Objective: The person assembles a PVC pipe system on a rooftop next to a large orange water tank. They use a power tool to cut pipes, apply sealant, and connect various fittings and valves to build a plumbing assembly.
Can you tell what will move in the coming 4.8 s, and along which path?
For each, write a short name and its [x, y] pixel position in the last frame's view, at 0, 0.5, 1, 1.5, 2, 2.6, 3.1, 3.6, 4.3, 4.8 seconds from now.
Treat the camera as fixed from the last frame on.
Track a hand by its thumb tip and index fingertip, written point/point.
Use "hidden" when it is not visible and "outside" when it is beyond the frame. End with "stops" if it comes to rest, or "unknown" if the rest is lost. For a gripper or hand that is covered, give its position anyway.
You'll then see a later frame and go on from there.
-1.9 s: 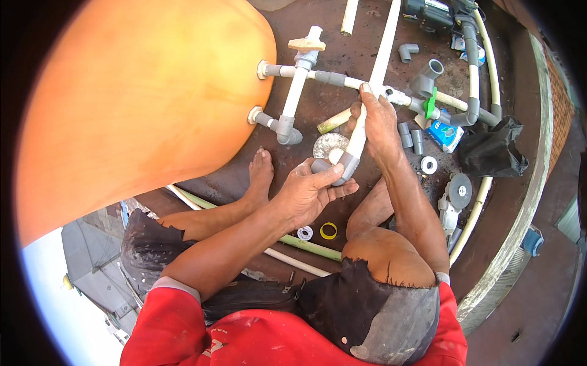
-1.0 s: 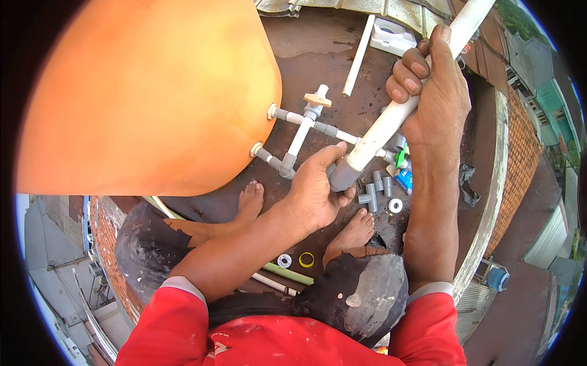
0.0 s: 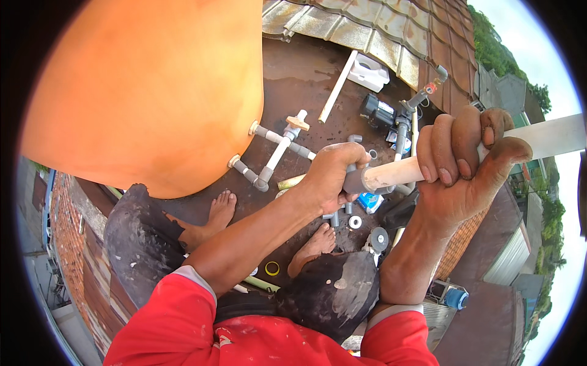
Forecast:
long white PVC pipe: [527, 142] [473, 141] [463, 224] [436, 247] [392, 214] [334, 139] [330, 179] [339, 196] [347, 211] [353, 206]
gray PVC elbow with white pipe end: [354, 180] [338, 157] [345, 135] [334, 142] [385, 14] [377, 125] [368, 174] [321, 170] [273, 167] [280, 168]
cordless angle grinder: [374, 248] [374, 248] [374, 248] [374, 248] [374, 248] [374, 248] [366, 260] [404, 269] [400, 282] [379, 270]
left hand: [362, 152]/[358, 161] [344, 131]/[338, 141] [354, 108]/[345, 107] [351, 115]/[339, 109] [364, 62]/[369, 77] [436, 39]/[431, 72] [338, 180]/[325, 186] unknown
right hand: [532, 157]/[488, 144] [456, 143]/[484, 140] [369, 171]/[405, 178] [366, 171]/[380, 185] [376, 108]/[394, 111] [441, 223]/[439, 228] [360, 274]/[367, 272] [391, 279]/[392, 276] [379, 296]/[384, 293] [360, 281]/[371, 276]

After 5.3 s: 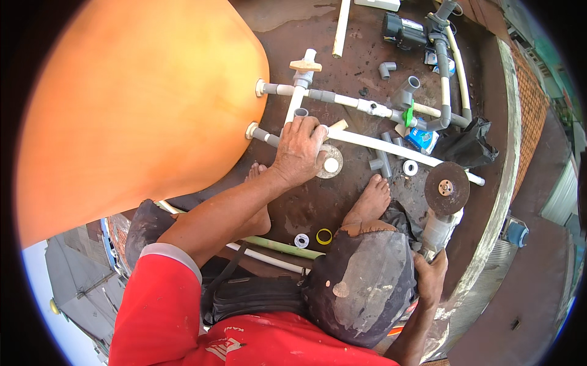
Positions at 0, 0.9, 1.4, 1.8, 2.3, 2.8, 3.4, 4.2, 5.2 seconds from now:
long white PVC pipe: [405, 153] [431, 132] [414, 144] [411, 144] [412, 144] [414, 145] [417, 146] stops
gray PVC elbow with white pipe end: [303, 121] [324, 165] [336, 176] [333, 180] [334, 181] [335, 181] [339, 180] [341, 178] [336, 178]
cordless angle grinder: [436, 233] [431, 253] [404, 220] [402, 207] [400, 206] [402, 206] [403, 206] [403, 207] [407, 213]
left hand: [321, 148]/[322, 134] [336, 176]/[331, 184] [346, 171]/[342, 183] [339, 164]/[340, 178] [340, 165]/[341, 180] [341, 166]/[345, 179] [344, 168]/[348, 181] [347, 171]/[346, 187] [339, 167]/[342, 184]
right hand: [412, 250]/[423, 242] [403, 272]/[424, 257] [392, 246]/[410, 233] [393, 234]/[410, 223] [393, 231]/[410, 220] [393, 230]/[411, 219] [395, 228]/[413, 218] [395, 229]/[414, 222] [397, 235]/[417, 227]

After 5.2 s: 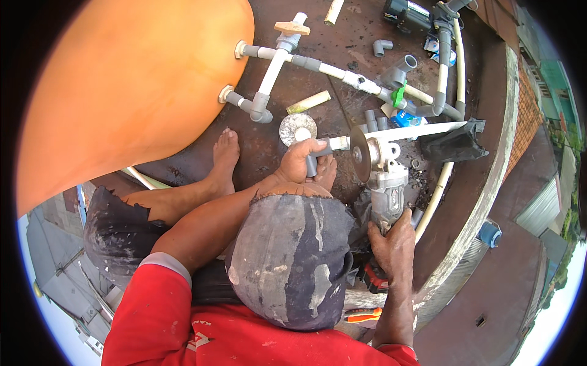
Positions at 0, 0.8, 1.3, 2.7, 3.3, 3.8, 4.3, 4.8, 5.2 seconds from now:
gray PVC elbow with white pipe end: [315, 153] [307, 148] [296, 138] [347, 144] [283, 97] [264, 136] [276, 136] [279, 130] [278, 125]
cordless angle grinder: [387, 200] [407, 225] [390, 212] [402, 193] stops
white glue can cap with brush: [303, 135] [303, 135] [303, 135] [303, 135] [303, 135] [300, 126] [345, 127] [339, 113] [343, 108]
left hand: [320, 141]/[321, 160] [308, 139]/[308, 154] [298, 126]/[298, 143] [347, 156]/[353, 133] [280, 88]/[277, 88] [260, 130]/[257, 125] [272, 131]/[266, 130] [273, 125]/[269, 124] [274, 132]/[268, 118]
right hand: [374, 223]/[396, 217] [397, 237]/[396, 230] [384, 219]/[381, 216] [378, 155]/[373, 161] [328, 113]/[332, 116] [301, 145]/[298, 132] [343, 134]/[348, 122] [341, 122]/[348, 108] [344, 111]/[347, 104]

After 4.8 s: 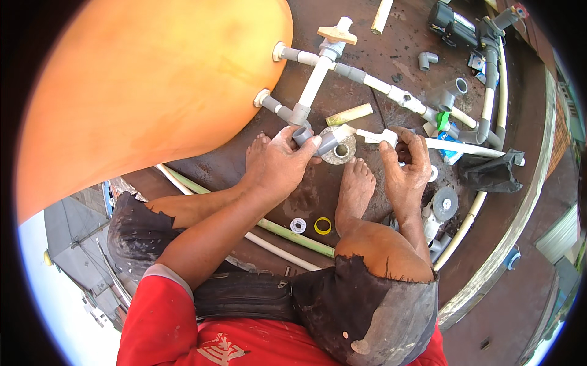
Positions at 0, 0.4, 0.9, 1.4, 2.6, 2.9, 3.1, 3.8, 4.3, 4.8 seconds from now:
gray PVC elbow with white pipe end: [319, 145] [318, 141] [302, 135] [310, 142] [317, 148] [312, 142] [314, 140] [301, 128] stops
white glue can cap with brush: [386, 138] [388, 130] [341, 147] [356, 160] [384, 139] [380, 130] [380, 122] [368, 151] [342, 148] [450, 144]
left hand: [313, 139]/[308, 137] [314, 148]/[309, 132] [302, 140]/[296, 127] [308, 150]/[302, 133] [307, 137]/[312, 138] [309, 140]/[302, 131] [313, 146]/[307, 131] [301, 134]/[294, 120] [296, 129]/[293, 114] [296, 124]/[294, 112]
right hand: [386, 147]/[394, 131] [389, 133]/[392, 124] [343, 160]/[339, 143] [355, 173]/[353, 154] [388, 143]/[389, 132] [382, 135]/[389, 121] [382, 124]/[385, 114] [365, 155]/[373, 139] [343, 159]/[344, 144] [443, 144]/[449, 147]

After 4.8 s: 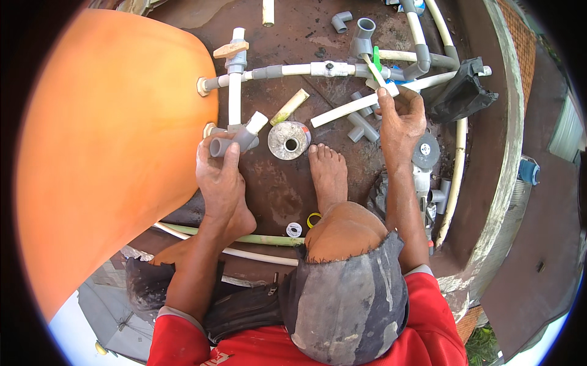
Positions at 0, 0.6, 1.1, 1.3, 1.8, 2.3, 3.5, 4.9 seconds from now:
gray PVC elbow with white pipe end: [237, 143] [237, 144] [246, 139] [261, 127] [295, 102] [352, 84] [279, 87] [362, 87]
white glue can cap with brush: [387, 88] [372, 81] [375, 89] [376, 81] [382, 97] [345, 133] [304, 147] hidden
left hand: [231, 144]/[226, 135] [233, 146]/[227, 137] [241, 139]/[237, 130] [252, 122]/[251, 117] [284, 93]/[287, 96] [338, 77]/[338, 80] [263, 81]/[271, 86] [340, 53]/[339, 59]
right hand: [381, 91]/[393, 91] [377, 82]/[379, 83] [366, 88]/[383, 93] [364, 85]/[383, 87] [372, 99]/[386, 104] [341, 138]/[354, 133] [305, 155]/[305, 138] [375, 85]/[361, 86]

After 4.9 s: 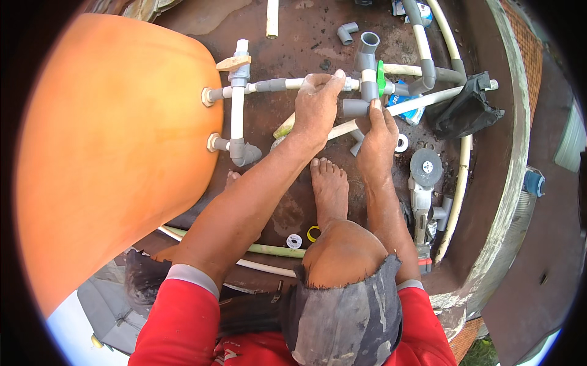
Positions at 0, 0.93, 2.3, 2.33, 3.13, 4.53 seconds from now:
gray PVC elbow with white pipe end: [365, 102] [360, 91] [369, 91] stops
gray PVC tee fitting: [358, 142] [358, 142] [358, 142] [358, 142] [358, 142] [297, 54]
off-white straight PVC pipe: [272, 17] [272, 17] [272, 17] [272, 17] [286, 9] outside
left hand: [342, 68]/[342, 74] [356, 20]/[369, 35] [358, 28]/[371, 40] [358, 27]/[372, 40] [285, 19]/[286, 20] [290, 23]/[292, 28]
right hand: [377, 101]/[363, 101] [366, 79]/[355, 85] [362, 77]/[359, 83] [365, 79]/[359, 84] [378, 144]/[383, 141] [297, 61]/[289, 64]

